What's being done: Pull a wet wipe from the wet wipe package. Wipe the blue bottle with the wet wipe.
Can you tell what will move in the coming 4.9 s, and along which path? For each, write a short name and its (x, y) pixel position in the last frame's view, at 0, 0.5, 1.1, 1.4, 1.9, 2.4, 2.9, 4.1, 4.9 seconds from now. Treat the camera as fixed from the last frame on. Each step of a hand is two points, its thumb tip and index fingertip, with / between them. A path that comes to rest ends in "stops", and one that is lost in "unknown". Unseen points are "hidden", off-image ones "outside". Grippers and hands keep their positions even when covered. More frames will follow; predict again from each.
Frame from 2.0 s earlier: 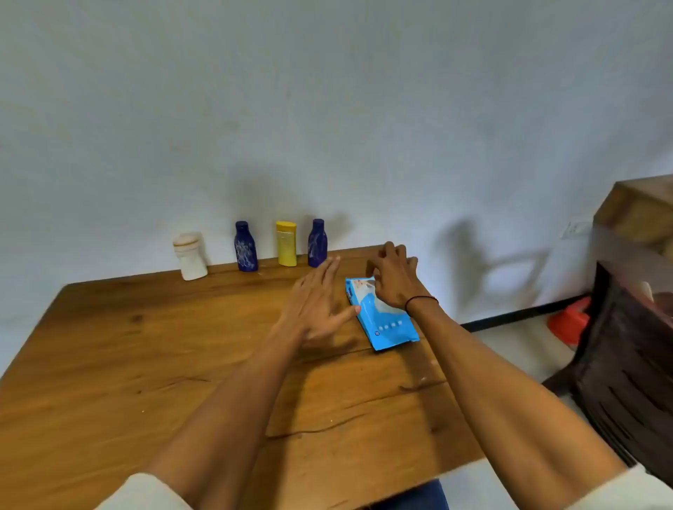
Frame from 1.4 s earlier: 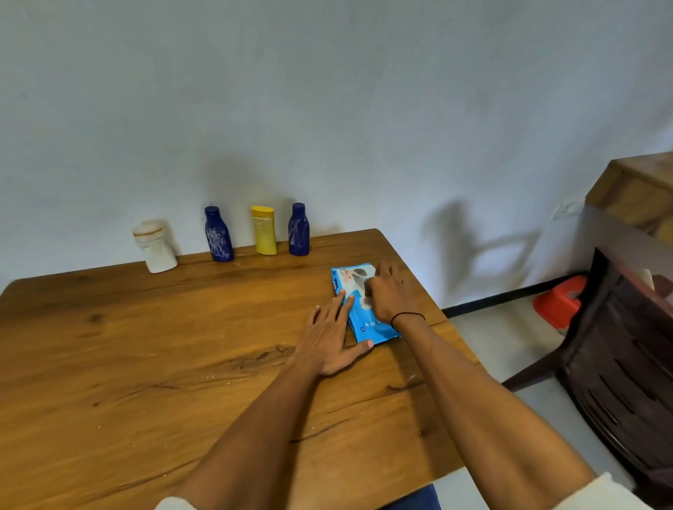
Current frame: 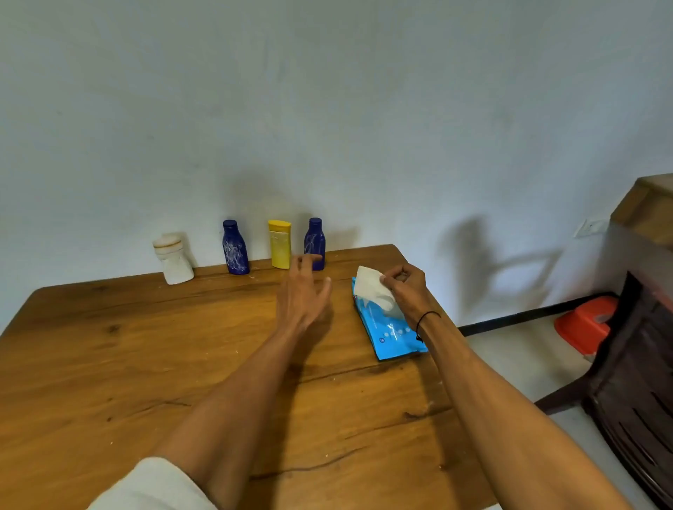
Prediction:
blue plastic bottle: (314, 244) (314, 244) (313, 255) (298, 274) (274, 315) (252, 332) (239, 346) (227, 359) (239, 370)
white wet wipe: (373, 287) (346, 276) (339, 279) (323, 277) (264, 273) (246, 302) (234, 315) (231, 384) (225, 336)
left hand: (330, 276)/(318, 257) (304, 232)/(315, 211) (314, 234)/(314, 227) (285, 243)/(287, 229) (255, 272)/(258, 268) (229, 280)/(245, 286) (213, 291)/(234, 296) (206, 307)/(226, 321) (222, 313)/(232, 323)
right hand: (382, 280)/(386, 279) (355, 273)/(353, 263) (346, 274)/(345, 268) (330, 267)/(334, 262) (259, 272)/(266, 262) (256, 321)/(243, 297) (239, 337)/(225, 307) (243, 403)/(218, 383) (240, 368)/(212, 333)

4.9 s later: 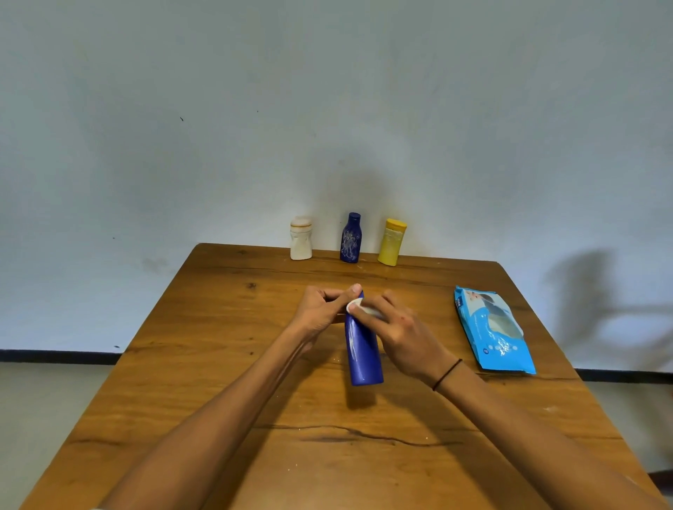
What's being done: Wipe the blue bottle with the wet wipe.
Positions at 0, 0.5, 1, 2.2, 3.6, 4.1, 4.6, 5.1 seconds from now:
blue plastic bottle: (362, 341) (357, 360) (354, 354) (361, 353) (361, 359) (352, 355) (352, 357) (345, 351)
white wet wipe: (361, 308) (353, 339) (350, 364) (361, 322) (372, 336) (360, 337) (357, 348) (356, 358)
left hand: (359, 289)/(362, 300) (367, 305)/(363, 315) (358, 305)/(355, 313) (355, 306)/(359, 311) (347, 312)/(356, 315) (341, 303)/(347, 322) (343, 305)/(347, 325) (336, 299)/(343, 317)
right hand: (366, 338)/(354, 303) (364, 359)/(348, 338) (359, 382)/(343, 369) (359, 344)/(355, 319) (342, 343)/(353, 333) (364, 342)/(356, 321) (361, 370)/(348, 348) (361, 381)/(347, 359)

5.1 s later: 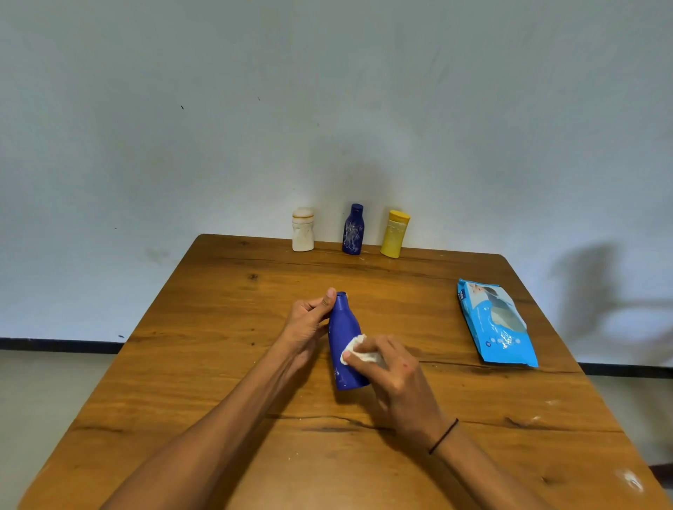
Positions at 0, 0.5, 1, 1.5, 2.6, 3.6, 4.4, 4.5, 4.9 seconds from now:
blue plastic bottle: (346, 343) (352, 346) (349, 345) (344, 352) (351, 359) (343, 347) (336, 342) (335, 339) (335, 331)
white wet wipe: (357, 350) (358, 315) (353, 378) (348, 343) (351, 327) (351, 382) (366, 377) (366, 374) (375, 355)
left hand: (338, 291)/(344, 309) (344, 296)/(349, 316) (347, 298)/(346, 316) (341, 303)/(339, 306) (353, 310)/(350, 311) (339, 304)/(338, 310) (321, 301)/(325, 306) (319, 299)/(323, 303) (307, 292)/(319, 290)
right hand: (362, 373)/(348, 351) (350, 339)/(346, 306) (356, 393)/(341, 375) (358, 349)/(348, 333) (355, 342)/(342, 320) (355, 394)/(342, 380) (367, 387)/(355, 374) (368, 384)/(357, 371) (365, 353)/(367, 343)

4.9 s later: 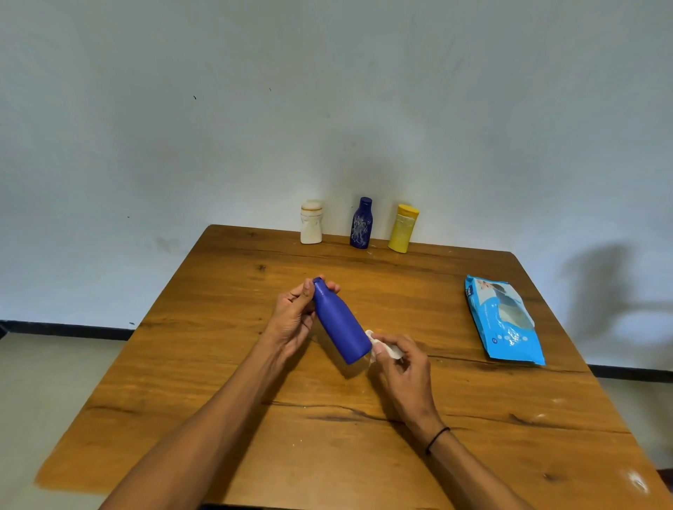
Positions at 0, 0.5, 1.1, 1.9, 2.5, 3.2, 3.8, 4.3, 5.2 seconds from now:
blue plastic bottle: (341, 322) (353, 306) (340, 299) (353, 319) (345, 311) (346, 314) (354, 313) (358, 317) (363, 321)
white wet wipe: (381, 346) (395, 328) (358, 323) (352, 292) (336, 327) (338, 330) (344, 302) (352, 287) (373, 287)
left hand: (314, 283)/(326, 282) (325, 281)/(338, 289) (334, 298)/(354, 307) (336, 314)/(360, 312) (321, 311)/(350, 317) (329, 312)/(355, 314) (341, 310)/(362, 310) (337, 312)/(370, 316) (350, 314)/(377, 339)
right hand: (371, 344)/(373, 334) (353, 346)/(376, 326) (347, 345)/(352, 306) (356, 300)/(354, 283) (345, 333)/(337, 324) (348, 336)/(343, 325) (354, 308)/(350, 299) (361, 302)/(360, 286) (377, 291)/(376, 281)

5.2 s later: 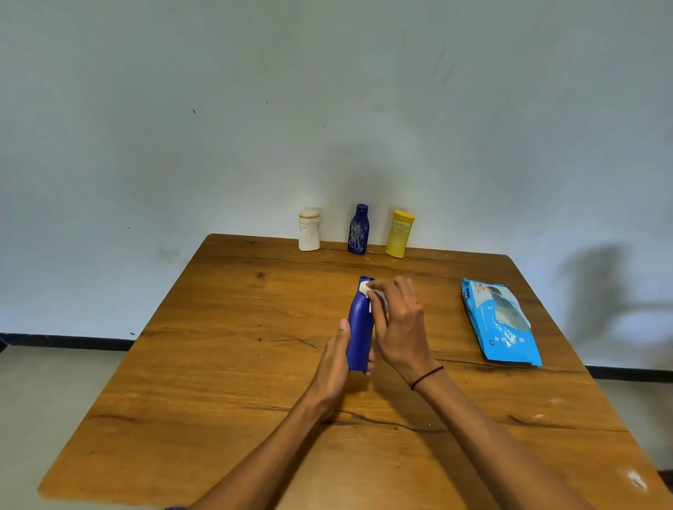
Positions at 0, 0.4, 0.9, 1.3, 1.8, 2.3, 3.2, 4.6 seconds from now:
blue plastic bottle: (361, 325) (347, 312) (358, 321) (359, 326) (350, 315) (346, 318) (339, 312) (342, 320)
white wet wipe: (369, 291) (345, 347) (374, 287) (374, 291) (367, 291) (349, 305) (348, 349) (337, 352)
left hand: (347, 319)/(375, 343) (329, 309)/(356, 309) (349, 315)/(377, 336) (350, 321)/(373, 338) (343, 307)/(366, 314) (335, 310)/(362, 323) (330, 307)/(347, 325) (337, 300)/(362, 304)
right hand: (373, 295)/(372, 286) (357, 348)/(348, 337) (371, 280)/(373, 277) (375, 281)/(372, 287) (365, 285)/(362, 288) (355, 301)/(355, 304) (356, 351)/(350, 347) (343, 354)/(337, 346)

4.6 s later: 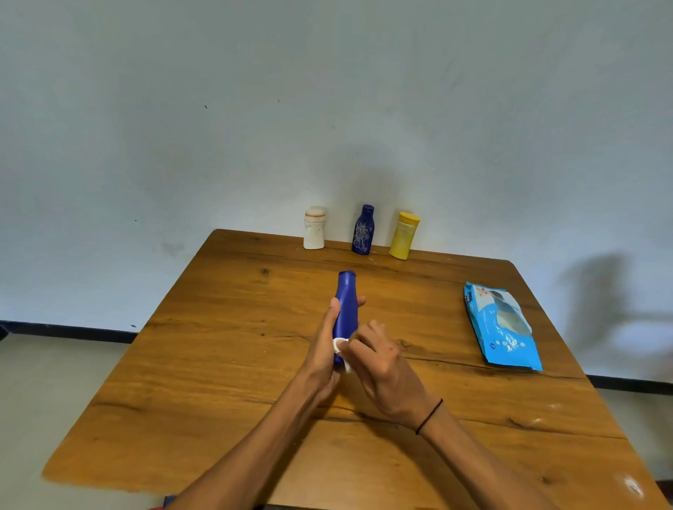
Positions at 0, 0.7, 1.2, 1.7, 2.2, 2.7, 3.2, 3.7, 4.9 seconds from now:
white wet wipe: (341, 349) (342, 354) (363, 298) (357, 343) (368, 310) (356, 308) (342, 324) (343, 309) (340, 337)
left hand: (342, 298)/(367, 303) (328, 298)/(358, 304) (344, 307)/(369, 311) (325, 299)/(355, 303) (335, 302)/(362, 313) (349, 307)/(364, 312) (331, 303)/(357, 302) (321, 309)/(355, 304) (336, 316)/(362, 320)
right hand: (347, 351)/(341, 343) (349, 356)/(341, 351) (368, 297)/(370, 298) (367, 344)/(359, 338) (374, 309)/(372, 311) (360, 316)/(358, 309) (354, 333)/(343, 315) (352, 327)/(345, 305) (355, 339)/(342, 328)

